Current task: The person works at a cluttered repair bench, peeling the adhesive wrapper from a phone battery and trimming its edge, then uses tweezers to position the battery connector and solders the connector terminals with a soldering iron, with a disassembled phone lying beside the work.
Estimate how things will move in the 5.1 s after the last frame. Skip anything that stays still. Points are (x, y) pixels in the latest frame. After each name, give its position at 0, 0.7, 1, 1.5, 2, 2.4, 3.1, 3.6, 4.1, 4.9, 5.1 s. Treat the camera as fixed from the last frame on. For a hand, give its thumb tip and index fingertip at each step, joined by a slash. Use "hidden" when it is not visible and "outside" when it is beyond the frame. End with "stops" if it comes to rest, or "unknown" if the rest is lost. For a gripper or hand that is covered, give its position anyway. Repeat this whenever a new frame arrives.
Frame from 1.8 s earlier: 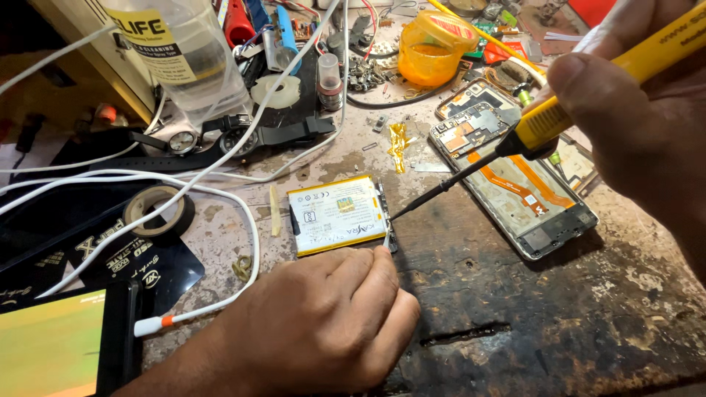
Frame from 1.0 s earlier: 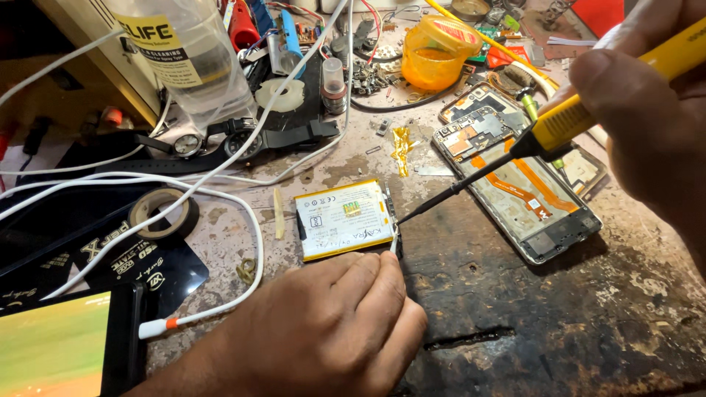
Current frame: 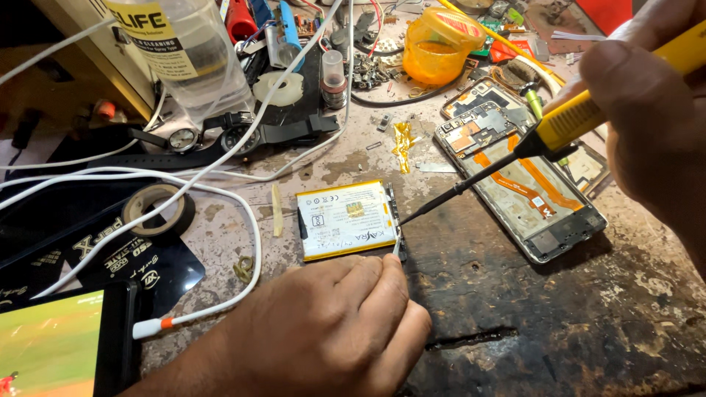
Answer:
yellow soldering iron: (565, 122) (564, 122) (565, 134) (569, 126) (572, 127) (573, 127) (573, 127) (575, 125) (580, 123) (569, 119) (565, 112)
metal tweezers: (396, 251) (397, 251) (397, 252) (397, 252) (398, 252) (398, 252) (399, 252) (400, 252) (402, 253) (398, 198) (348, 291)
left hand: (382, 333)/(374, 307) (389, 333)/(382, 304) (384, 336)/(380, 306) (391, 338)/(384, 309) (395, 332)/(387, 304) (395, 335)/(387, 306) (395, 334)/(388, 305) (395, 333)/(388, 306) (398, 336)/(391, 308) (375, 304)/(379, 263) (368, 297)/(360, 273)
right hand: (613, 66)/(627, 89) (602, 62)/(625, 86) (603, 75)/(619, 102) (609, 67)/(631, 98) (612, 62)/(624, 99) (612, 66)/(622, 93) (603, 62)/(622, 92) (615, 57)/(628, 94) (602, 59)/(621, 89) (593, 55)/(627, 83) (595, 57)/(622, 82)

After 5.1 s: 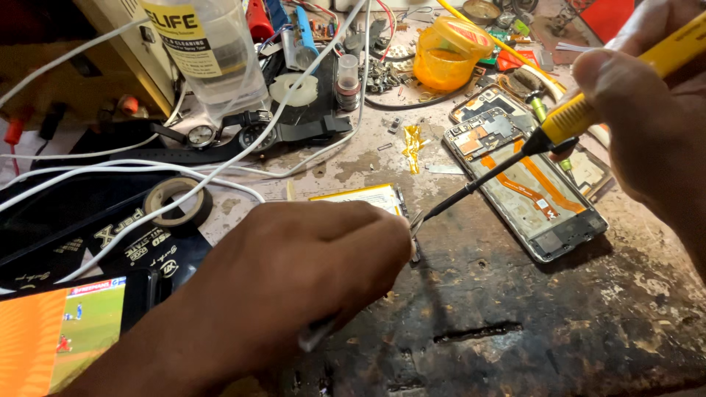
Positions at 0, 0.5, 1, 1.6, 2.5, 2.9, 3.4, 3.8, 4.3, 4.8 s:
yellow soldering iron: (568, 119) (563, 119) (563, 119) (561, 120) (567, 121) (571, 125) (573, 131) (582, 150) (585, 147) (579, 148)
metal tweezers: (359, 285) (357, 277) (359, 284) (366, 290) (357, 275) (358, 265) (361, 261) (359, 263) (360, 258) (361, 283)
left hand: (377, 291)/(370, 268) (383, 281)/(370, 265) (363, 291)/(355, 282) (371, 285)/(364, 274) (388, 272)/(369, 263) (387, 268)/(374, 257) (387, 266)/(377, 257) (386, 268)/(376, 259) (388, 264)/(378, 255) (376, 282)/(367, 275)
right hand: (598, 68)/(623, 92) (589, 57)/(607, 80) (591, 60)/(610, 82) (590, 64)/(609, 91) (604, 69)/(622, 90) (606, 65)/(627, 84) (610, 75)/(627, 95) (612, 95)/(635, 101) (623, 95)/(640, 108) (608, 94)/(636, 121)

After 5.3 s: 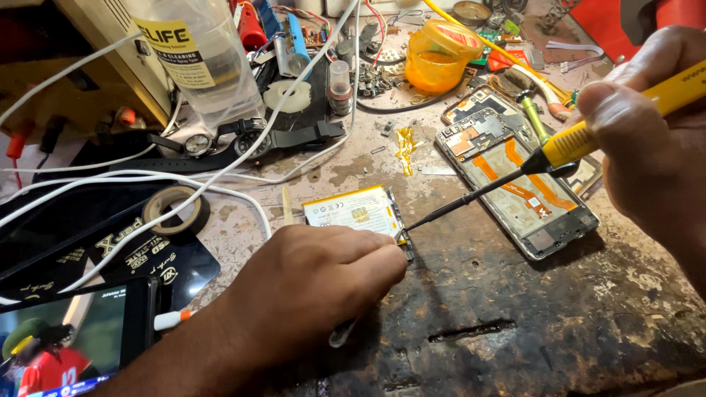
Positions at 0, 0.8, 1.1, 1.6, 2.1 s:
metal tweezers: (363, 296) (354, 264) (354, 269) stops
left hand: (378, 289)/(370, 278) (381, 265)/(371, 257) stops
right hand: (598, 95)/(623, 121) (602, 89)/(626, 108) (600, 94)/(624, 111) (594, 92)/(617, 100) (596, 93)/(617, 100)

